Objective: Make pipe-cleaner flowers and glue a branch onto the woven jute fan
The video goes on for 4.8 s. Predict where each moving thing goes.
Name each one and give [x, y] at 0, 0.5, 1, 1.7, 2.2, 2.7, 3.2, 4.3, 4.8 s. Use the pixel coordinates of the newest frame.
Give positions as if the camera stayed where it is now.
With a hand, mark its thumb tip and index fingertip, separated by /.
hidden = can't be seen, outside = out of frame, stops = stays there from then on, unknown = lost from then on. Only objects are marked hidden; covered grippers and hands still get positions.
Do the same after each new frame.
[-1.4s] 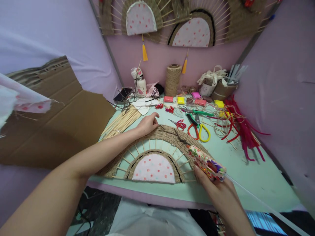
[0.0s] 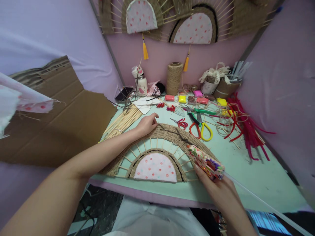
short brown twig piece: [157, 122] [157, 123] [161, 126] [162, 127] [161, 127] [162, 127] [163, 128] stops
short brown twig piece: hidden hidden hidden hidden hidden hidden hidden [140, 120] [155, 142]
left hand: [156, 124]/[159, 119] [155, 125]/[159, 121] [157, 127]/[164, 127] [157, 129]/[163, 128] [158, 129]/[163, 127] [158, 129]/[164, 127] [160, 132]/[165, 130] [141, 123]/[141, 121] [158, 148]/[159, 140]
right hand: [197, 166]/[195, 162] [197, 166]/[195, 163] [196, 167]/[195, 163] [197, 167]/[196, 163] [197, 167]/[195, 161] [197, 167]/[195, 160] [197, 168]/[195, 159] [198, 169]/[196, 164] [197, 173]/[193, 164]

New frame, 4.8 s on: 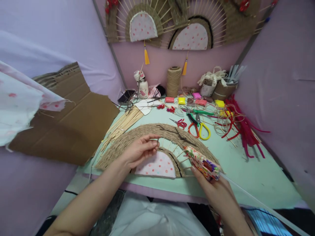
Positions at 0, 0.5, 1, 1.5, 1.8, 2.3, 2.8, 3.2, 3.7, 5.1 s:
floral-patterned hot glue gun: [203, 164] [195, 172] [195, 172] [194, 173] [195, 174] [196, 170] [211, 170] [212, 168] [214, 169] [216, 169]
short brown twig piece: [155, 139] [171, 158] [171, 157] [172, 157] [172, 158] [172, 159] [166, 130] [169, 130] [171, 132] hidden
left hand: [157, 144]/[158, 137] [171, 161]/[169, 157] [172, 161]/[168, 156] [172, 162]/[167, 157] [172, 162]/[166, 157] [173, 165]/[167, 159] [166, 132]/[167, 130] [167, 132]/[168, 130] [169, 133]/[169, 136] unknown
right hand: [193, 167]/[190, 161] [186, 178]/[180, 169] [187, 179]/[183, 181] [186, 179]/[184, 187] [186, 180]/[187, 192] [188, 179]/[184, 178] [201, 174]/[196, 172] [203, 172]/[198, 169] [205, 173]/[199, 170] [206, 174]/[201, 172]

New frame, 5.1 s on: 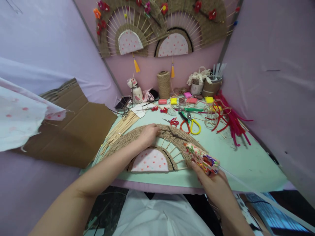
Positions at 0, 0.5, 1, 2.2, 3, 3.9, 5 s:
floral-patterned hot glue gun: [202, 159] [202, 159] [202, 160] [239, 151] [217, 146] [234, 152] [228, 150]
short brown twig piece: hidden [163, 132] [164, 132] [156, 130] stops
right hand: [193, 164]/[191, 164] [193, 163]/[191, 164] [194, 164]/[192, 164] [232, 152]/[233, 150] [226, 149]/[220, 140] [241, 159]/[238, 147] unknown

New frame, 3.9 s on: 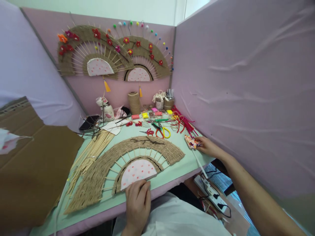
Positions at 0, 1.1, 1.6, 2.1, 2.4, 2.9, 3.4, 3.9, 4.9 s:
bunch of red pipe cleaners: [184, 122] hidden [172, 122] [167, 115] [164, 117] [165, 118] [163, 117] [166, 116] [166, 116]

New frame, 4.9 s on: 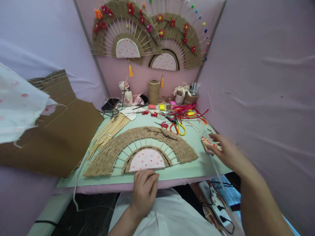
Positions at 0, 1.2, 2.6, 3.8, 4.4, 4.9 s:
red pipe-cleaner flower: [145, 113] [145, 113] [167, 135] [167, 157] [152, 152] [153, 151]
left hand: [154, 180]/[159, 177] [150, 136]/[151, 135] [161, 145]/[166, 142] [166, 156]/[166, 155] [154, 150]/[148, 150] [153, 150]/[148, 149]
right hand: [210, 144]/[211, 136] [171, 182]/[169, 182] [175, 150]/[171, 151] [169, 156]/[167, 157] [224, 155]/[219, 149] [218, 152]/[214, 144]

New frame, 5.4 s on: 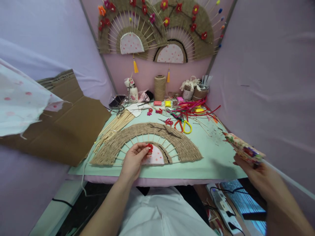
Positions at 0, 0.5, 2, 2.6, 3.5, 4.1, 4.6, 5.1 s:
floral-patterned hot glue gun: [245, 150] [209, 156] [176, 162] [176, 162] [223, 150] stops
red pipe-cleaner flower: [150, 149] [153, 148] [154, 154] [154, 154] [145, 122] [146, 123] stops
left hand: [151, 147]/[147, 146] [153, 149]/[150, 147] [155, 154]/[155, 153] [155, 154]/[154, 153] [145, 121]/[144, 121] [146, 123]/[145, 123] stops
right hand: [235, 157]/[233, 152] [199, 165]/[205, 178] [174, 170]/[186, 188] [174, 171]/[185, 188] [212, 153]/[212, 159] [215, 154]/[217, 166] [214, 154]/[214, 161] [214, 154]/[215, 161]

